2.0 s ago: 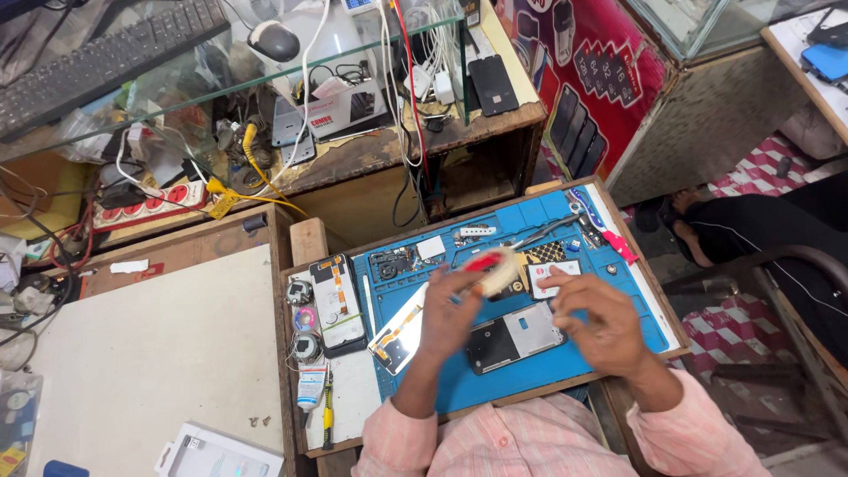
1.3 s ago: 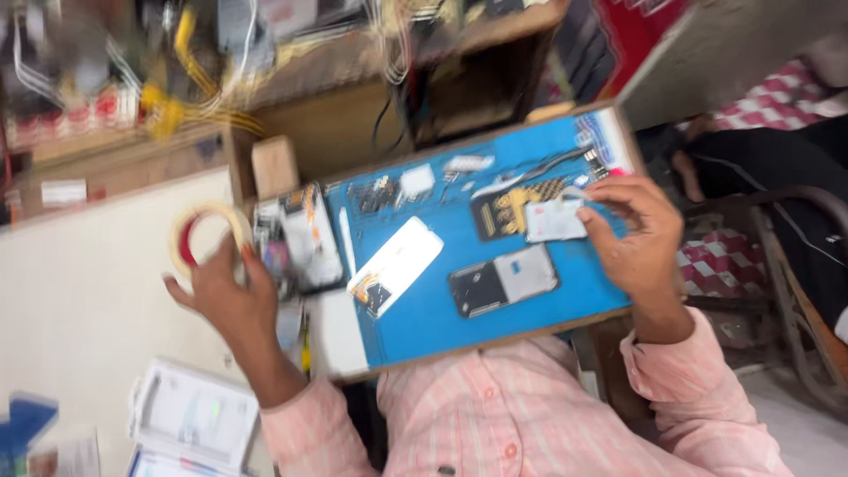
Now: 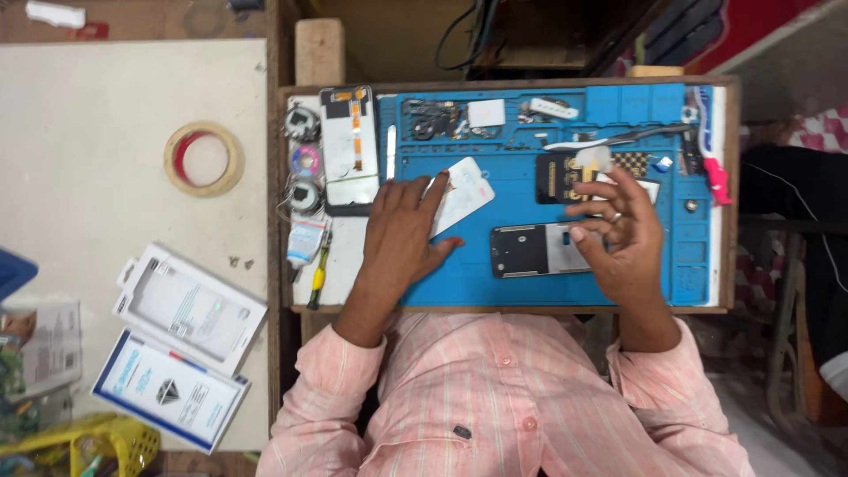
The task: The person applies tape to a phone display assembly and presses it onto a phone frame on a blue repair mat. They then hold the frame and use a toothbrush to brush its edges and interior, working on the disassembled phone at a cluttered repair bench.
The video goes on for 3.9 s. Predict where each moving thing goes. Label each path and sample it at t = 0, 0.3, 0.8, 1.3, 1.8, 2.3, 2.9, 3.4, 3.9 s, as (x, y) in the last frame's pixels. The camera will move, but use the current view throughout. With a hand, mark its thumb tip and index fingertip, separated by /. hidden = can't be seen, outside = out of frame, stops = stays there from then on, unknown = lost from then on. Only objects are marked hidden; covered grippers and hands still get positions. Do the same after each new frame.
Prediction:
phone display assembly with orange flex cable: (454, 199) (451, 195) (452, 201) (508, 190) (518, 223) (509, 186) (503, 174) stops
small strip of masking tape: (592, 159) (590, 157) (579, 158) (597, 132) (600, 115) (603, 191) (543, 235) (537, 232) (537, 229)
left hand: (460, 241)/(442, 171) (453, 237)/(435, 168) (452, 232)/(432, 163) (516, 226)/(494, 154) (502, 238)/(510, 198) (496, 246)/(492, 167) (503, 253)/(478, 167) stops
right hand: (575, 229)/(611, 169) (575, 227)/(607, 168) (561, 228)/(593, 168) (514, 207)/(592, 149) (539, 211)/(607, 137) (601, 209)/(612, 188) (536, 240)/(561, 231) (528, 231)/(551, 226) (527, 227)/(551, 224)

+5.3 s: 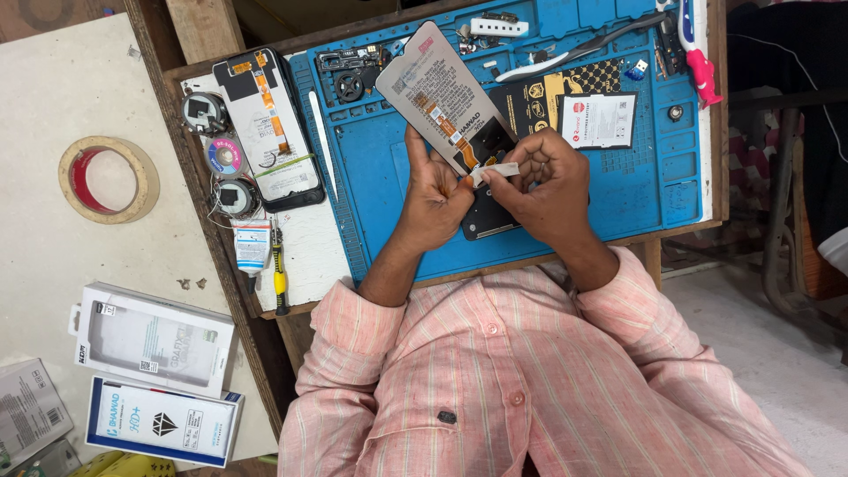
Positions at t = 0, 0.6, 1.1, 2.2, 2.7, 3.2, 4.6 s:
right hand: (488, 170)/(511, 160) (486, 186)/(513, 178) (490, 179)/(517, 171) (490, 171)/(516, 161) stops

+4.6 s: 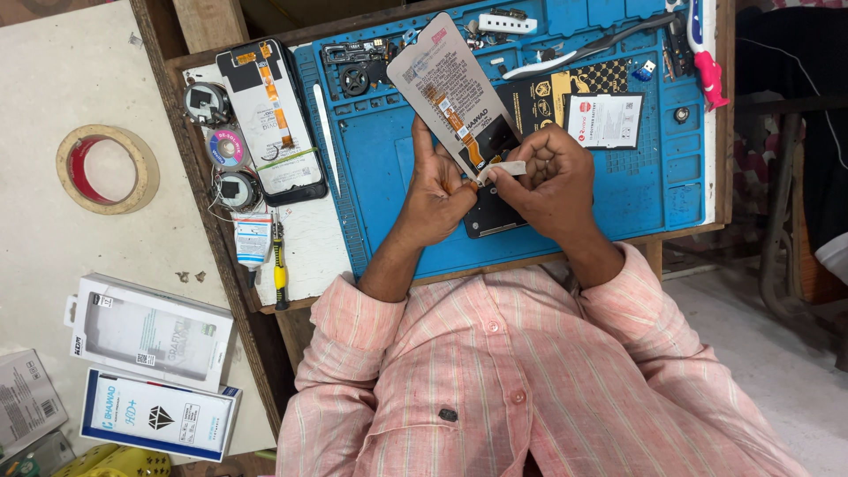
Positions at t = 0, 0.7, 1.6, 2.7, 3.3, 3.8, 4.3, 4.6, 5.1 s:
phone display assembly with orange flex cable: (454, 95) (453, 95) (451, 95) (455, 98) (455, 97) (458, 98) (492, 60) (494, 49) (483, 77)
small strip of masking tape: (504, 168) (503, 166) (504, 166) (494, 166) (495, 162) (495, 163) (531, 119) (533, 110) (521, 137)
left hand: (471, 183)/(418, 97) (481, 175)/(421, 97) (476, 176)/(418, 99) (473, 174)/(418, 100) (478, 170)/(426, 92) (479, 176)/(430, 94) (520, 118)/(464, 36) (521, 116)/(466, 35) (502, 144)/(457, 80)
right hand: (493, 170)/(520, 159) (495, 165)/(519, 155) (494, 166)/(519, 156) (504, 163)/(520, 154) (513, 151)/(523, 144) (515, 149)/(523, 142) (546, 121)/(552, 111) (546, 112)/(554, 106) (537, 133)/(546, 118)

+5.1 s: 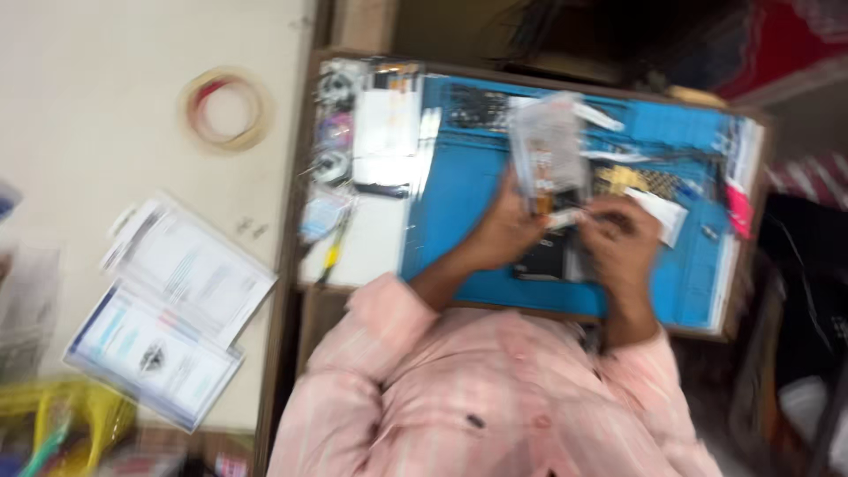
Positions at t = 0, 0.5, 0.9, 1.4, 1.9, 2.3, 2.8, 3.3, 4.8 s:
phone display assembly with orange flex cable: (550, 159) (530, 165) (530, 169) (564, 174) (599, 171) stops
small strip of masking tape: (566, 217) (550, 223) (546, 229) (564, 235) (588, 229) stops
bunch of blue circuit boards: outside outside outside outside outside outside outside hidden (74, 161)
left hand: (547, 218)/(529, 155) (533, 223)/(502, 153) (521, 233)/(499, 157) (499, 241)/(483, 149) (21, 234)/outside outside outside outside (47, 128)/outside
right hand: (580, 217)/(592, 208) (577, 212)/(585, 204) (566, 214)/(571, 199) (574, 220)/(571, 201) (601, 219)/(607, 207) (602, 216)/(608, 201) stops

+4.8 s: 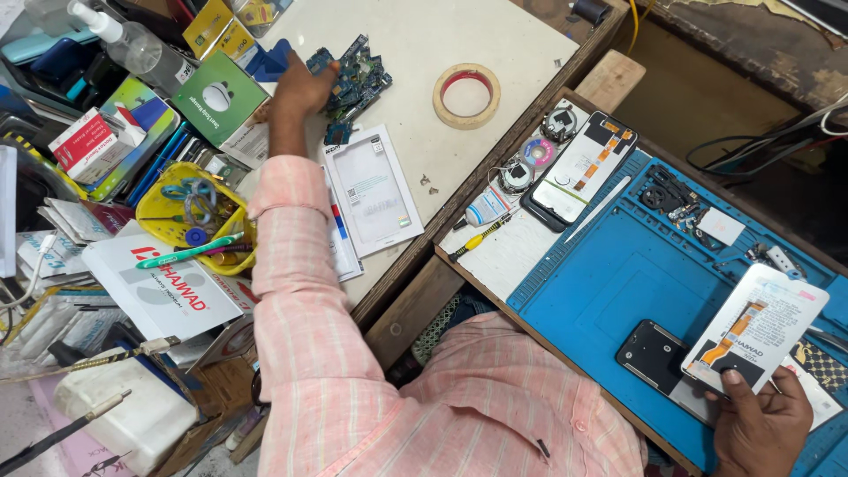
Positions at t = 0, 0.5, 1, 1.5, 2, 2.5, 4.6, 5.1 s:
phone display assembly with orange flex cable: (754, 331) (750, 337) (749, 334) (749, 336) (741, 335) (734, 333) (690, 321) (696, 322)
small strip of masking tape: (706, 375) (702, 377) (700, 376) (700, 377) (693, 375) (687, 372) (654, 360) (658, 363)
bunch of blue circuit boards: (350, 83) (354, 81) (351, 66) (338, 83) (348, 81) (377, 22) hidden hidden
left hand: (348, 56)/(284, 42) (380, 92)/(335, 84) (373, 76)/(343, 79) (344, 99)/(334, 90) (360, 97)/(352, 93) (382, 44)/(377, 29) unknown
right hand: (727, 372)/(747, 363) (728, 374)/(743, 366) (728, 374)/(743, 364) (725, 374)/(741, 365) (720, 373)/(733, 363) (713, 370)/(726, 356) (669, 356)/(680, 342) (680, 361)/(695, 345)

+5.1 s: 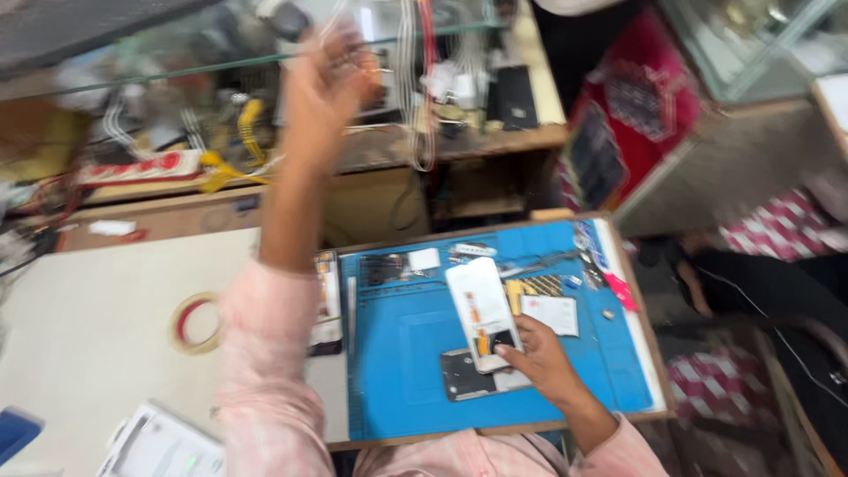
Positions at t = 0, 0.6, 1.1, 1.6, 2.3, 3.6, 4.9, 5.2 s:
phone display assembly with orange flex cable: (484, 314) (469, 307) (436, 323) (424, 318) (422, 318) (425, 322) (443, 331) (442, 329)
small strip of masking tape: (492, 362) (477, 359) (460, 378) (456, 367) (452, 365) (453, 374) (465, 381) (465, 380)
left hand: (376, 76)/(357, 40) (421, 334)/(446, 295) (383, 315)/(456, 297) (370, 320)/(438, 288) (365, 320)/(442, 293) (365, 324)/(443, 295) (396, 338)/(469, 311) (393, 332)/(465, 308)
right hand: (499, 347)/(498, 327) (485, 345)/(480, 319) (474, 356)/(473, 339) (433, 418)/(435, 375) (445, 427)/(454, 367) (453, 416)/(465, 351) (486, 366)/(486, 329) (492, 364)/(487, 329)

